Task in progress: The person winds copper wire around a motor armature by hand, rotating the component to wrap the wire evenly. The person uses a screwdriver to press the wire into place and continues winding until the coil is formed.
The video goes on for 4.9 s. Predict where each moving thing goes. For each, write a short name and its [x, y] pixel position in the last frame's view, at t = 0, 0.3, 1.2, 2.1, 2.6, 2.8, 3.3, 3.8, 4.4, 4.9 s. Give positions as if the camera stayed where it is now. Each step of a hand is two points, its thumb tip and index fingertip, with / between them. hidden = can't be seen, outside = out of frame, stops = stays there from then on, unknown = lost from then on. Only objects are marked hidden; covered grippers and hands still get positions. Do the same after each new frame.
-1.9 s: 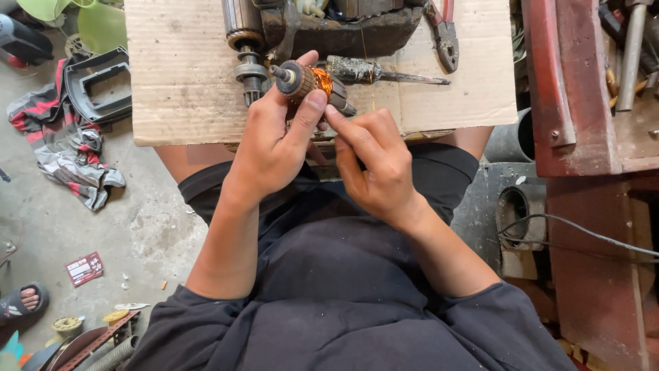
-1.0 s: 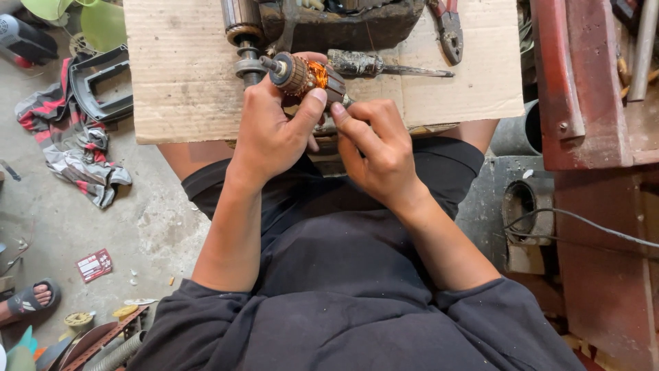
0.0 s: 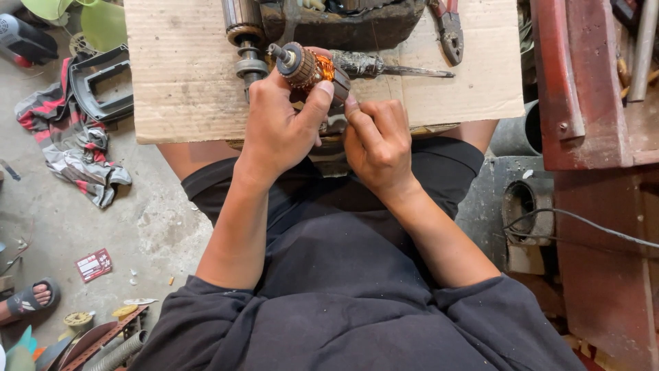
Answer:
motor armature with copper windings: [319, 73] [316, 71] [331, 62] [313, 55] [315, 64] [312, 67] [313, 70] [315, 71] [314, 68] [311, 62]
screwdriver with worn handle: [386, 68] [386, 68] [386, 68] [467, 36] [453, 35] [428, 76] [421, 64] [418, 67] [415, 76] [418, 62]
left hand: [325, 83]/[330, 64] [322, 80]/[328, 60] [365, 91]/[325, 42] [350, 77]/[303, 33] [354, 84]/[307, 34] [348, 88]/[305, 45] [350, 94]/[309, 47] [351, 96]/[312, 51] [349, 92]/[314, 52] [344, 88]/[313, 51]
right hand: [352, 109]/[348, 105] [353, 104]/[349, 101] [432, 79]/[416, 61] [475, 69]/[469, 65] [408, 52]/[406, 40] [382, 69]/[388, 65] [377, 58]/[375, 57] [371, 60]/[370, 62] [367, 65]/[375, 65] [364, 55]/[366, 56]

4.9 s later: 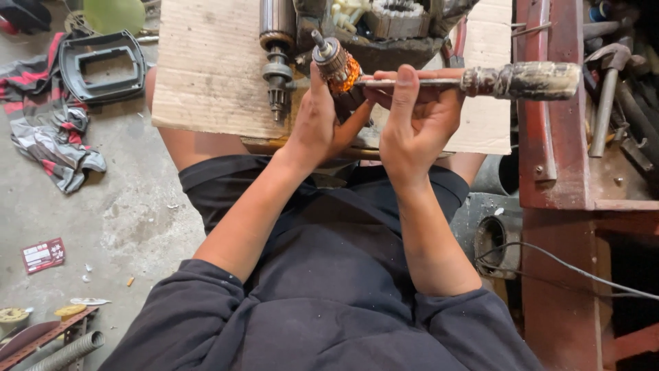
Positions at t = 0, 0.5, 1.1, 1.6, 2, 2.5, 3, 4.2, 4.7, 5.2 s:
motor armature with copper windings: [342, 74] [344, 81] [346, 83] [346, 82] [346, 81] [345, 82] [340, 74] [302, 63] [321, 72] [333, 73]
screwdriver with worn handle: [467, 82] [481, 88] [474, 76] [475, 79] [473, 82] [463, 93] [466, 101] [414, 91] [409, 76] [409, 76]
left hand: [368, 102]/[346, 65] [373, 105]/[344, 61] [374, 108]/[344, 66] [374, 109]/[342, 62] [372, 110]/[342, 64] [372, 109]/[338, 61] [371, 98]/[330, 50] [337, 82]/[308, 34] [332, 76]/[334, 53] [352, 95]/[347, 58]
right hand: [407, 73]/[404, 75] [427, 75]/[415, 79] [418, 67]/[416, 69] [428, 71]/[420, 73] [415, 77]/[415, 74] [401, 80]/[397, 79] [420, 85]/[415, 87] [416, 97]/[420, 91] [367, 115]/[360, 108] [371, 105]/[376, 104]

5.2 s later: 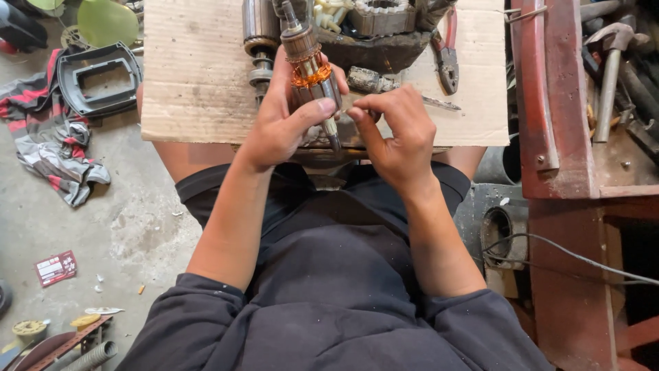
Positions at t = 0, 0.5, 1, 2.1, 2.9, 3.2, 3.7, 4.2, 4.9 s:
motor armature with copper windings: [311, 80] [322, 82] [326, 86] [337, 92] [340, 93] [341, 97] [350, 99] [349, 96] [347, 105]
thin copper wire strand: hidden [402, 54] [400, 53] [405, 59] [397, 58] [401, 57] [398, 52] [383, 61] [379, 99]
left hand: [332, 101]/[324, 64] [333, 107]/[334, 43] [332, 111]/[332, 56] [353, 122]/[336, 64] [355, 123]/[337, 62] [359, 119]/[340, 65] [333, 124]/[351, 71] [341, 124]/[347, 75] [335, 128]/[349, 77]
right hand: [354, 109]/[359, 108] [363, 94]/[371, 91] [358, 96]/[368, 94] [360, 108]/[366, 100] [364, 103]/[367, 103] [366, 101]/[371, 102] [374, 98]/[382, 109] [375, 87]/[378, 98] [390, 98]/[395, 91]

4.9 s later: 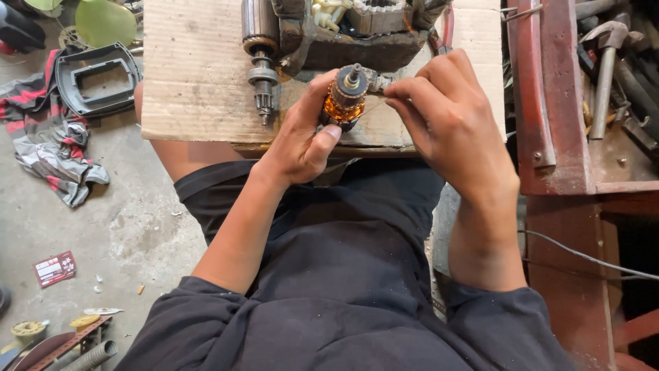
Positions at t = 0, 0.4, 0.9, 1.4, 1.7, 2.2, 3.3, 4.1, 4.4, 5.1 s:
motor armature with copper windings: [345, 103] [336, 103] [340, 98] [329, 107] [332, 106] [317, 109] [301, 124] [297, 97] [306, 86] [321, 83]
thin copper wire strand: [377, 97] [402, 52] [392, 57] [372, 51] [372, 49] [366, 58] hidden hidden hidden hidden
left hand: [334, 126]/[347, 75] [327, 127]/[336, 76] [335, 125]/[335, 74] [337, 133]/[319, 90] [324, 126]/[317, 88] [329, 135]/[311, 88] [321, 146]/[321, 111] [302, 117]/[296, 80] [307, 105]/[310, 69] [312, 97]/[320, 59]
right hand: [387, 96]/[393, 89] [367, 94]/[374, 93] [368, 100]/[366, 99] [345, 118]/[350, 105] [350, 112]/[349, 99] [336, 122]/[336, 106] [327, 137]/[333, 131] [327, 133]/[333, 141] [329, 127]/[333, 131] [336, 130]/[337, 124]

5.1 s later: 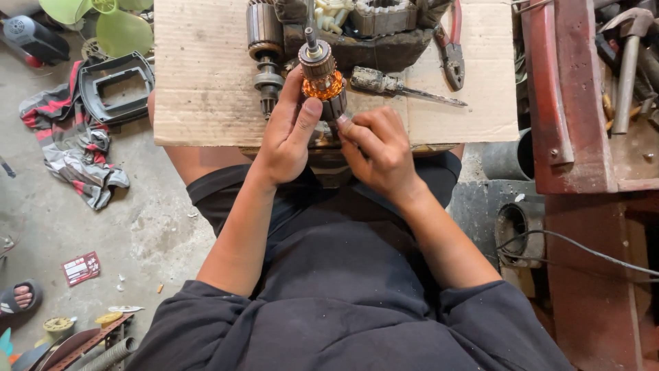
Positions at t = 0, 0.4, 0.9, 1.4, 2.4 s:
motor armature with copper windings: [324, 86] [318, 87] [325, 94] [327, 93] [340, 103]
left hand: [315, 99]/[323, 61] [305, 100]/[326, 68] [312, 105]/[328, 69] [314, 103]/[338, 74] [336, 135]/[356, 84]
right hand: [341, 131]/[342, 126] [349, 113]/[353, 106] [352, 105]/[363, 98] [351, 110]/[368, 110] [359, 101]/[369, 94]

